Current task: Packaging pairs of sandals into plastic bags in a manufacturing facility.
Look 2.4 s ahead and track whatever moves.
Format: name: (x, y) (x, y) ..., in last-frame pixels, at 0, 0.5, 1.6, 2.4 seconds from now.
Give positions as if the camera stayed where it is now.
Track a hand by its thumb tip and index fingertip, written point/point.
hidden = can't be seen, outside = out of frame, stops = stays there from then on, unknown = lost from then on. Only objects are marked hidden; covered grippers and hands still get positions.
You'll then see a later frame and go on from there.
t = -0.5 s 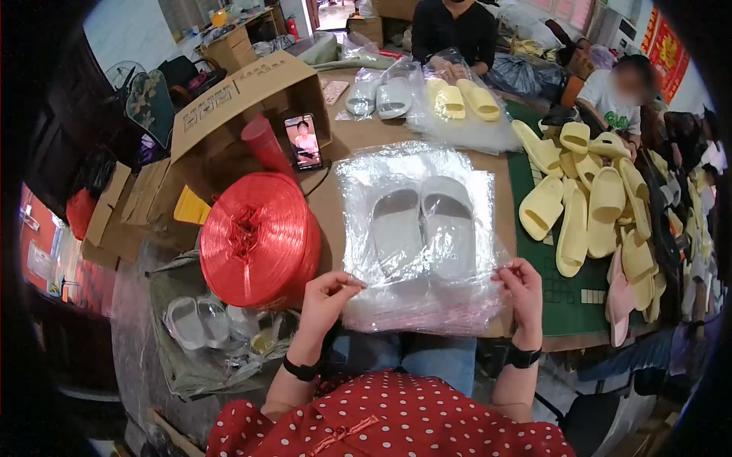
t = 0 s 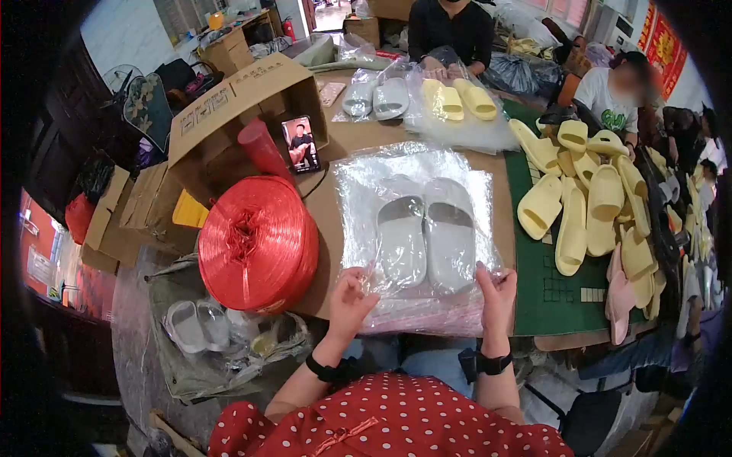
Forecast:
pair of grey sandals in a clear plastic bag: (426, 238) (435, 243) (430, 245) (207, 327)
left hand: (375, 297)/(361, 289) (377, 280)/(377, 261) (416, 304)/(417, 284) (224, 339)/(212, 335)
right hand: (482, 269)/(493, 270) (465, 283)/(481, 265) (440, 319)/(470, 304) (437, 298)/(441, 296)

